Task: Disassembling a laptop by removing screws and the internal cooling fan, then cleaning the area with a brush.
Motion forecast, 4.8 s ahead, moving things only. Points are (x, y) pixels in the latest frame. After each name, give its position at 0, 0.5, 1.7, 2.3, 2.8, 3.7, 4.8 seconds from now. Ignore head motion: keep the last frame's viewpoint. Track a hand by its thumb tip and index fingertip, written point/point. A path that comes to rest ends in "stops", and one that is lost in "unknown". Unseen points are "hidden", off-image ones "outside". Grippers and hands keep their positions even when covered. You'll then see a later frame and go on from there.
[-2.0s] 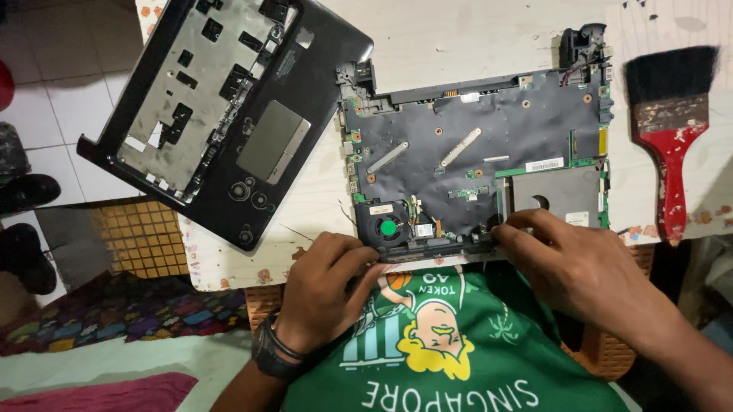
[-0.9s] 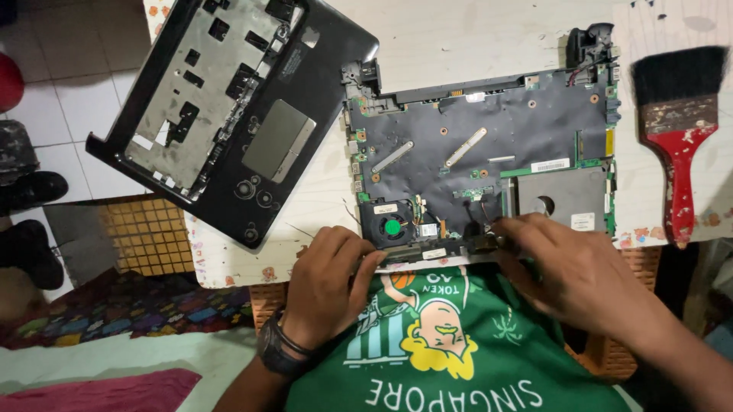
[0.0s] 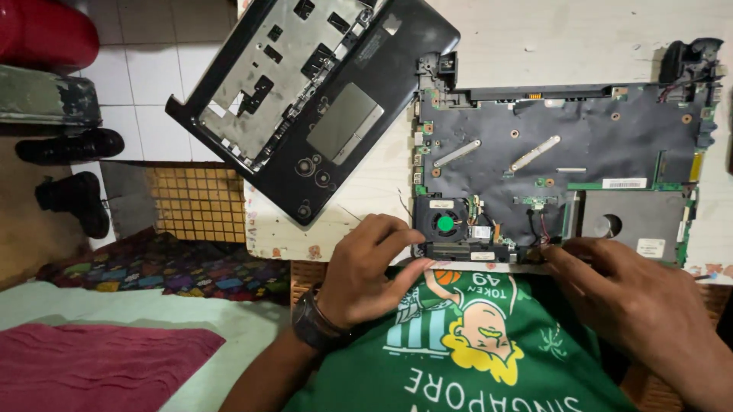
black cooling fan with green sticker: (444, 222) (444, 222) (444, 223) (444, 223) (445, 223) (420, 214) (426, 221)
left hand: (428, 258)/(420, 240) (431, 261)/(428, 246) (434, 236)/(429, 197) (425, 253)/(428, 197) (437, 247)/(425, 202) (418, 242)/(397, 186) (428, 247)/(410, 194)
right hand: (577, 291)/(550, 251) (590, 285)/(545, 243) (476, 270)/(483, 250) (482, 271)/(487, 246) (481, 270)/(485, 247) (484, 267)/(483, 241) (551, 268)/(545, 244)

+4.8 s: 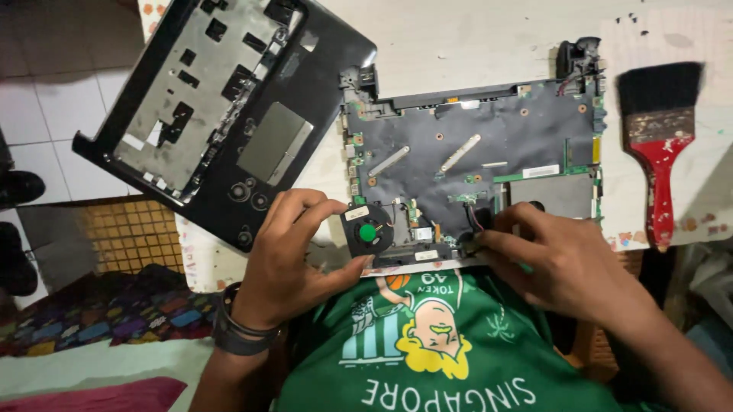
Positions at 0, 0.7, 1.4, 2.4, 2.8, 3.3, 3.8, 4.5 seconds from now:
black cooling fan with green sticker: (368, 230) (378, 235) (373, 234) (388, 233) stops
left hand: (369, 256)/(344, 207) (377, 262)/(354, 211) (375, 263)/(350, 212) (384, 257)/(367, 214) (384, 255)/(365, 211) (380, 249)/(375, 208) (409, 240)/(408, 209) (377, 242)/(385, 221)
right hand: (488, 258)/(480, 236) (486, 263)/(477, 244) (461, 270)/(458, 250) (437, 260)/(435, 234) (427, 253)/(417, 229) (425, 253)/(414, 225) (455, 233)/(445, 206) (435, 268)/(420, 239)

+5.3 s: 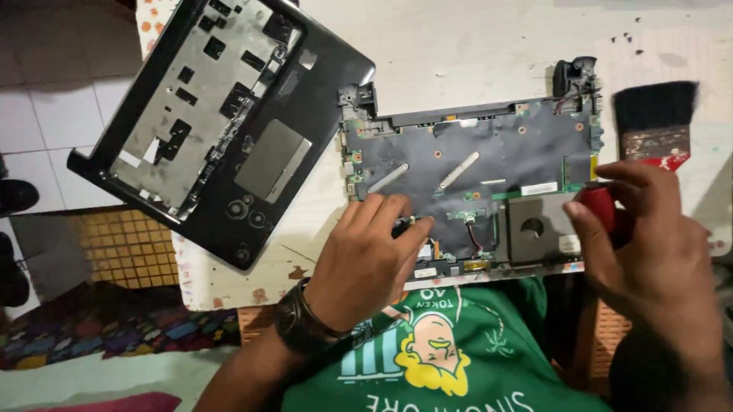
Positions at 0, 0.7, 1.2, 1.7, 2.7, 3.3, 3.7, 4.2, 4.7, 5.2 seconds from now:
black cooling fan with green sticker: (402, 228) (389, 246) (388, 246) (388, 247) (389, 250) (390, 250) (384, 246) stops
red-handled screwdriver: (596, 209) (512, 245) (442, 297) (492, 268) outside (729, 24) outside (567, 255) (563, 258) (544, 282)
left hand: (411, 239)/(423, 223) (380, 246)/(381, 228) (379, 255)/(375, 235) (378, 257)/(375, 233) (384, 259)/(381, 234) (384, 260)/(380, 233) (377, 261)/(366, 233) (447, 284)/(430, 263) (436, 281)/(433, 269) (407, 287)/(412, 279)
right hand: (572, 215)/(608, 172) (489, 259)/(502, 240) (439, 304)/(404, 255) (486, 282)/(463, 243) outside outside outside (621, 257)/(585, 234) (619, 266)/(582, 237) (593, 309)/(570, 260)

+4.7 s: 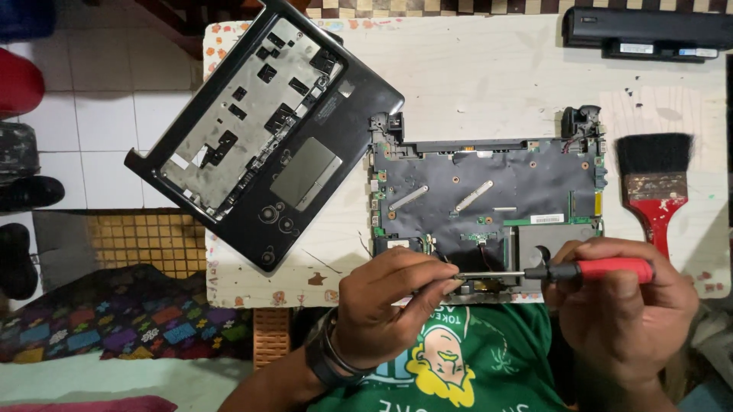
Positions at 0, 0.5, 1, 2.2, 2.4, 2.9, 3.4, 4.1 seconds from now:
red-handled screwdriver: (569, 271) (552, 292) (529, 292) (462, 258) (467, 256) (426, 246) (413, 242) (392, 250)
left hand: (454, 283)/(452, 271) (430, 284)/(434, 277) (396, 276)/(387, 243) (401, 301)/(397, 263) (404, 305)/(402, 263) (406, 309)/(401, 263) (403, 314)/(399, 267) (392, 271)/(376, 240)
right hand: (619, 277)/(587, 255) (596, 315)/(575, 274) (547, 313)/(539, 272) (456, 261)/(462, 245) (459, 259)/(467, 241) (417, 252)/(422, 234) (402, 251)/(404, 224) (386, 262)/(387, 238)

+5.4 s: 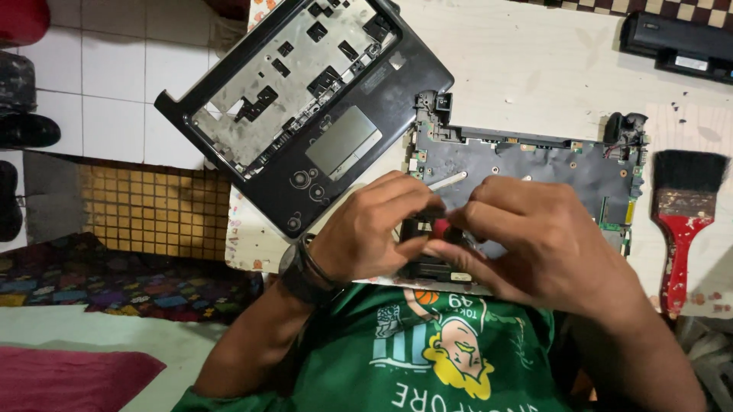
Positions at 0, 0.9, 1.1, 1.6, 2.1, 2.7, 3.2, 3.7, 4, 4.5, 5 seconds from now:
red-handled screwdriver: (442, 229) (449, 225) (452, 224) (448, 215) (446, 232) (440, 235) (448, 229) stops
left hand: (444, 239)/(440, 209) (450, 244)/(451, 203) (450, 242)/(452, 195) (444, 237)/(449, 191) (430, 253)/(413, 226) stops
right hand: (435, 247)/(461, 236) (436, 243)/(463, 235) (444, 251)/(449, 214) (443, 249)/(437, 217) (448, 252)/(443, 226) (441, 245)/(434, 216) (468, 257)/(448, 225) (451, 259)/(447, 235) (448, 253)/(456, 243) (453, 250)/(444, 229) (449, 246)/(457, 237)

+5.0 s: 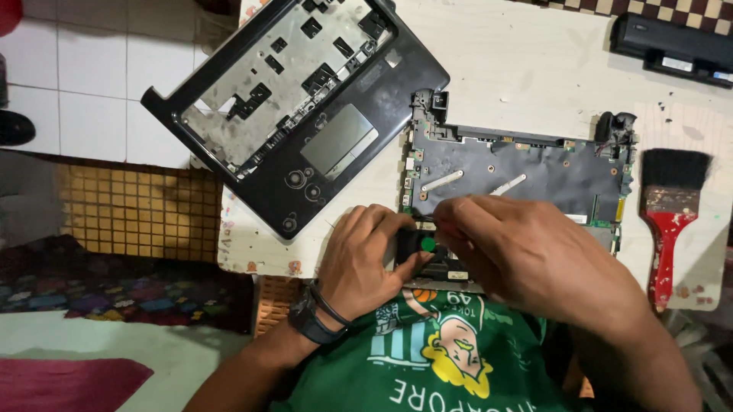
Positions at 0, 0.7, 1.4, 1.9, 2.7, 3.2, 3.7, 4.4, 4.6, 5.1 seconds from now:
red-handled screwdriver: (444, 225) (442, 222) (448, 221) (452, 222) (667, 249) (675, 247) hidden hidden hidden hidden
left hand: (433, 254)/(410, 227) (432, 254)/(410, 227) (433, 254)/(411, 225) (431, 254)/(412, 227) (439, 268)/(440, 251) (441, 290)/(437, 248) (436, 288)/(432, 244) (428, 280)/(424, 257) (428, 279)/(419, 262) (428, 280)/(414, 260)
right hand: (449, 244)/(457, 235) (444, 248)/(463, 242) (440, 236)/(448, 224) (433, 233)/(458, 220) (699, 256)/(684, 235) (732, 267)/(702, 240) (661, 263)/(615, 257) (498, 291)/(502, 270) (500, 291)/(502, 270) (468, 294)/(474, 265)

